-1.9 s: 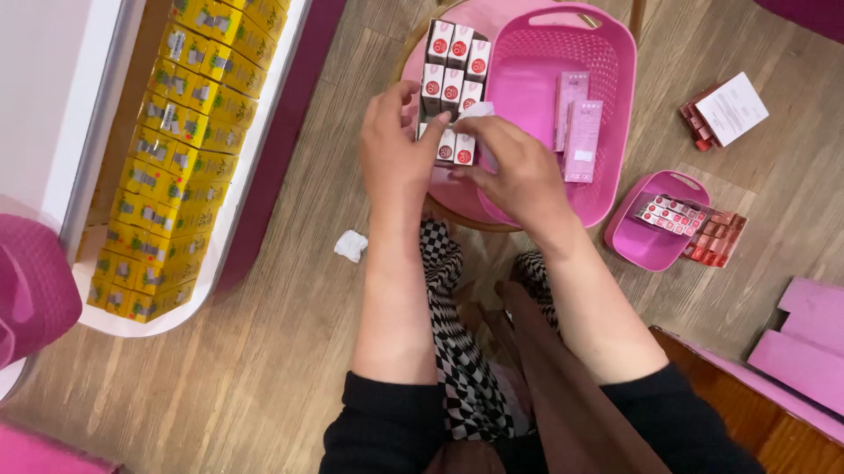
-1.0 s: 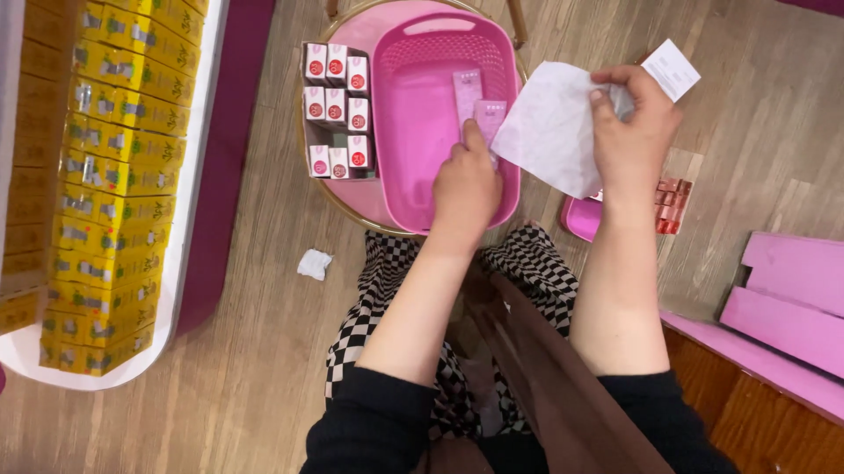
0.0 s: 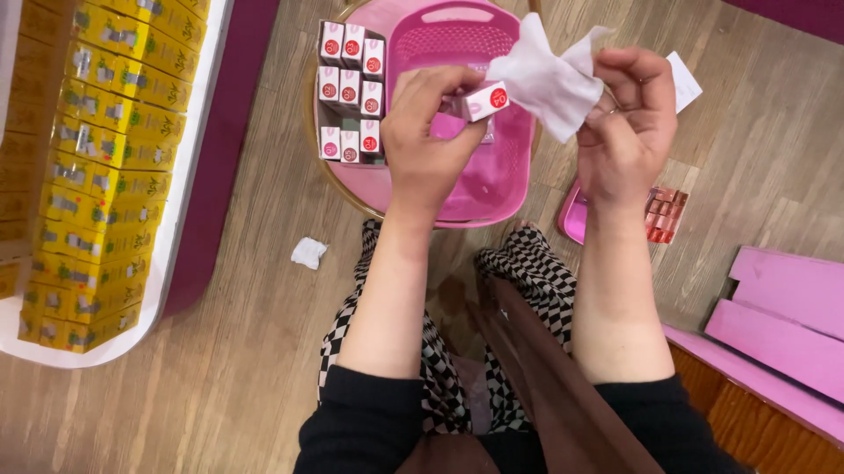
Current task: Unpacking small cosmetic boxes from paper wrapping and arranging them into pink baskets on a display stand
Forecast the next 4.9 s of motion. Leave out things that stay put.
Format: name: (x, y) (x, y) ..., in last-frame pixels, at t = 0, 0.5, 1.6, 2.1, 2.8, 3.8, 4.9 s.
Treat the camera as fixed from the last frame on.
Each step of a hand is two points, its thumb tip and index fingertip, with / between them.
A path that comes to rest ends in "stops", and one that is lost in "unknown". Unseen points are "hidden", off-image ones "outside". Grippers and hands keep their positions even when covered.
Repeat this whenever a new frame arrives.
white tissue wipe: (551, 79) (503, 118) (400, 128) (403, 75) (408, 65) stops
pink cosmetic box with red sticker: (480, 103) (469, 107) (411, 108) (402, 82) hidden hidden hidden
left hand: (486, 106)/(478, 80) (468, 118)/(454, 76) (345, 91)/(339, 49) (355, 78)/(337, 25) (339, 70)/(336, 35) (312, 68)/(317, 49) (306, 74)/(318, 56)
right hand: (590, 114)/(618, 62) (510, 120)/(518, 93) (413, 129)/(423, 98) (412, 102)/(432, 49) (361, 86)/(346, 39) (369, 85)/(342, 72) (371, 78)/(321, 57)

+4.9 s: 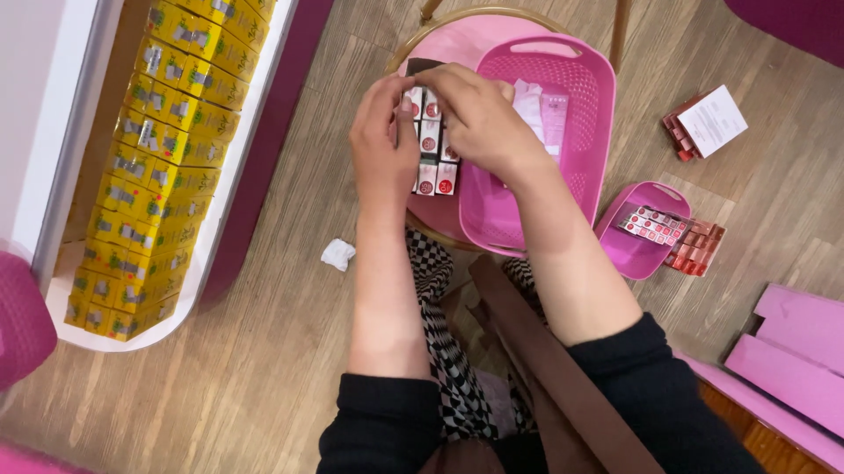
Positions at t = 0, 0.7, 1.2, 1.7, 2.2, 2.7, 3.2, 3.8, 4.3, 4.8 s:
white tissue wipe: (529, 108) (529, 108) (529, 108) (529, 108) (529, 108) (529, 108) (529, 108) (529, 108) (529, 108) (510, 118)
pink cosmetic box with red sticker: hidden (502, 141) (502, 141) (502, 141) (502, 141) (502, 141) (502, 141) (502, 141) (502, 141) (523, 145)
pink cosmetic box with red sticker: (446, 180) (446, 180) (454, 188) (494, 41) (450, 42) (422, 58) (409, 66) (407, 73) (414, 73) (414, 73)
left hand: (402, 101)/(412, 84) (437, 102)/(438, 91) (446, 108)/(448, 94) (444, 107)/(446, 92) (445, 113)/(446, 97) (447, 112)/(446, 97) (441, 118)/(446, 103) (434, 111)/(438, 94) (446, 110)/(441, 84) (461, 94)/(455, 77)
right hand: (460, 107)/(411, 83) (445, 215)/(447, 175) (457, 202)/(451, 172) (513, 45)/outside (458, 40)/(476, 4) (421, 65)/(422, 36) (410, 82)/(423, 66) (415, 66)/(424, 85) (540, 83)/(513, 64) (500, 156)/(517, 129)

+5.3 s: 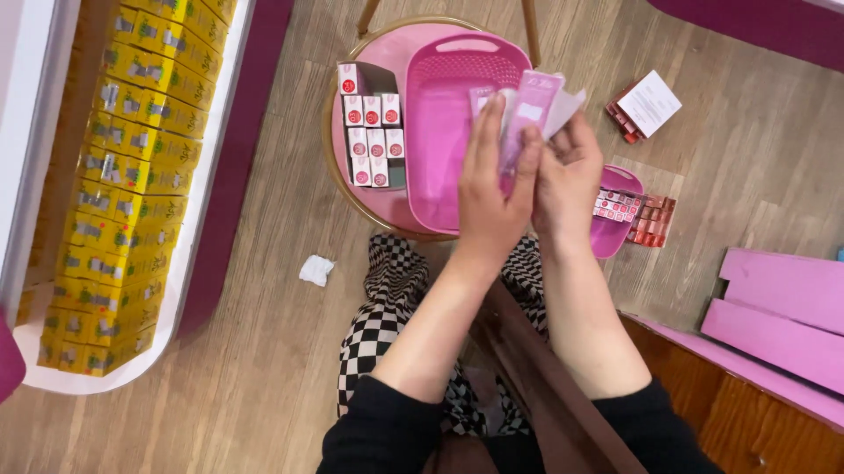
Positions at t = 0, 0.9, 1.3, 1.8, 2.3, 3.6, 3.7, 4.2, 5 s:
white tissue wipe: (562, 111) (483, 140) (516, 115) (488, 185) (511, 98) (411, 147) (404, 152) (408, 159) (467, 177)
pink cosmetic box with red sticker: (529, 121) (445, 122) (497, 130) (444, 131) (512, 136) (363, 58) (360, 59) (360, 74) (369, 74)
left hand: (538, 145)/(506, 100) (425, 140)/(421, 111) (472, 143)/(479, 111) (430, 155)/(412, 114) (480, 153)/(488, 145) (365, 106)/(338, 76) (369, 103)/(328, 73) (365, 106)/(341, 83) (370, 102)/(345, 83)
right hand: (519, 124)/(546, 95) (478, 167)/(482, 152) (507, 150)/(520, 107) (492, 165)/(508, 133) (514, 159)/(527, 115) (393, 54)/(391, 28) (380, 61)/(383, 30) (364, 66)/(364, 67) (464, 114)/(480, 94)

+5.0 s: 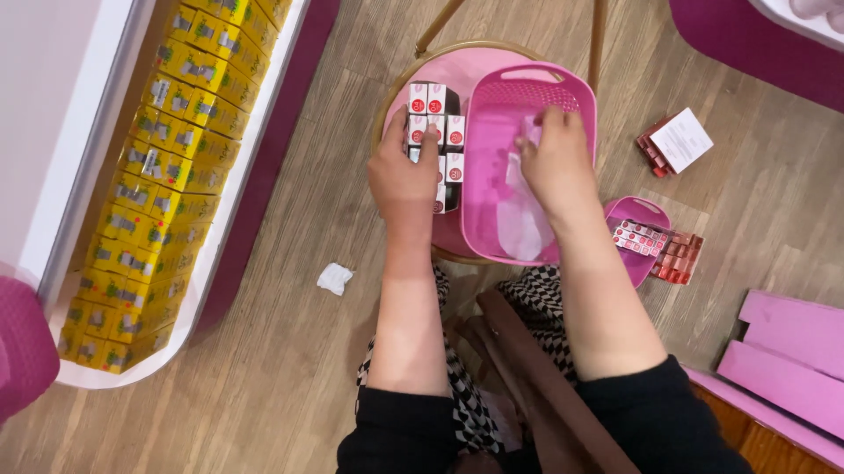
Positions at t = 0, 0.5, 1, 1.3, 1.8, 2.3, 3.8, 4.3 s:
white tissue wipe: (522, 211) (517, 239) (551, 225) (602, 179) (575, 161) (556, 166) (549, 175) (592, 188)
pink cosmetic box with red sticker: (531, 134) (519, 156) (529, 164) (530, 174) (517, 160) (494, 144) (508, 150) (560, 166)
left hand: (429, 128)/(404, 106) (433, 121)/(422, 105) (546, 173)/(529, 153) (513, 165)/(531, 168) (521, 167)/(524, 152) (501, 164)/(476, 136) (502, 171)/(502, 145) (570, 202)/(549, 167)
right hand: (518, 145)/(537, 127) (515, 186)/(537, 156) (529, 207)/(559, 189) (644, 158)/(641, 164) (550, 216)/(542, 189) (556, 233)/(533, 201) (517, 240)/(521, 192) (585, 230)/(601, 153)

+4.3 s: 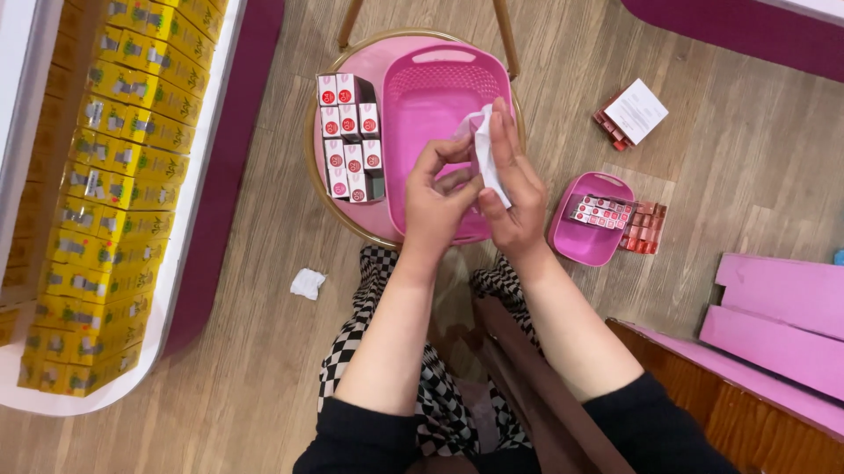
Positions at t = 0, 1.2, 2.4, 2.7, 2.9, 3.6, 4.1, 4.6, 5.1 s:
white tissue wipe: (487, 151) (470, 119) (461, 165) (440, 128) (397, 109) (396, 91) (382, 104) (378, 79) (386, 109)
pink cosmetic box with red sticker: (468, 136) (458, 143) (461, 132) (418, 90) (368, 67) (361, 66) (353, 83) (364, 88) (364, 86)
left hand: (489, 172)/(464, 140) (470, 162)/(443, 140) (399, 136)/(385, 114) (343, 126)/(309, 105) (364, 135)/(313, 102) (369, 128)/(319, 102) (363, 134)/(319, 104) (369, 133)/(320, 102) (355, 147)/(322, 104)
right hand: (483, 193)/(493, 116) (463, 194)/(466, 140) (465, 167)/(501, 122) (422, 118)/(452, 75) (372, 90)/(394, 46) (362, 88)/(364, 36) (353, 107)/(354, 81) (388, 92)/(364, 85) (372, 155)/(364, 115)

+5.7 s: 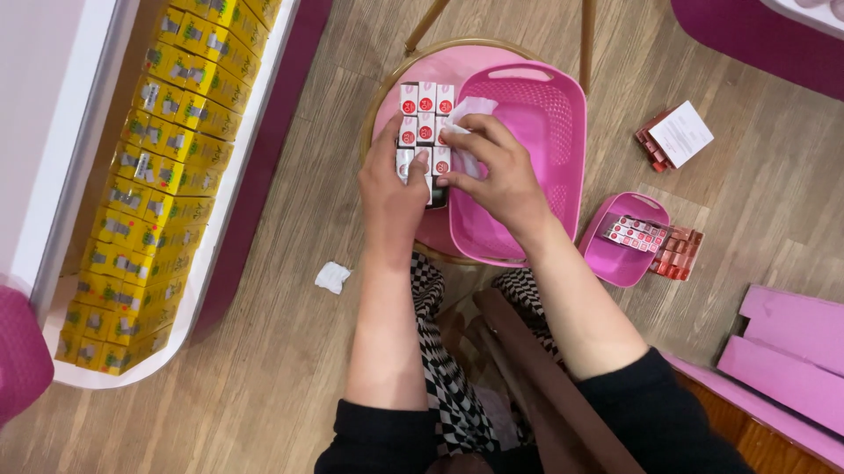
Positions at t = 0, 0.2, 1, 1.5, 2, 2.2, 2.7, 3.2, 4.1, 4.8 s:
white tissue wipe: (468, 125) (466, 128) (457, 136) (470, 110) (484, 182) (489, 221) (491, 177) (470, 172) hidden (472, 131)
left hand: (423, 154)/(398, 114) (423, 152)/(400, 115) (417, 161)/(397, 118) (419, 153)/(398, 118) (419, 148)/(389, 122) (415, 178)/(391, 158) (427, 195)/(409, 183) (435, 205)/(405, 171) (435, 214)/(398, 164) (438, 208)/(398, 164)
right hand: (437, 178)/(445, 135) (437, 184)/(443, 147) (442, 192)/(425, 87) (423, 209)/(428, 89) (472, 194)/(492, 146) (493, 208)/(499, 196) (488, 214)/(490, 185) (486, 174)/(463, 163) (418, 186)/(433, 154) (433, 173)/(426, 167)

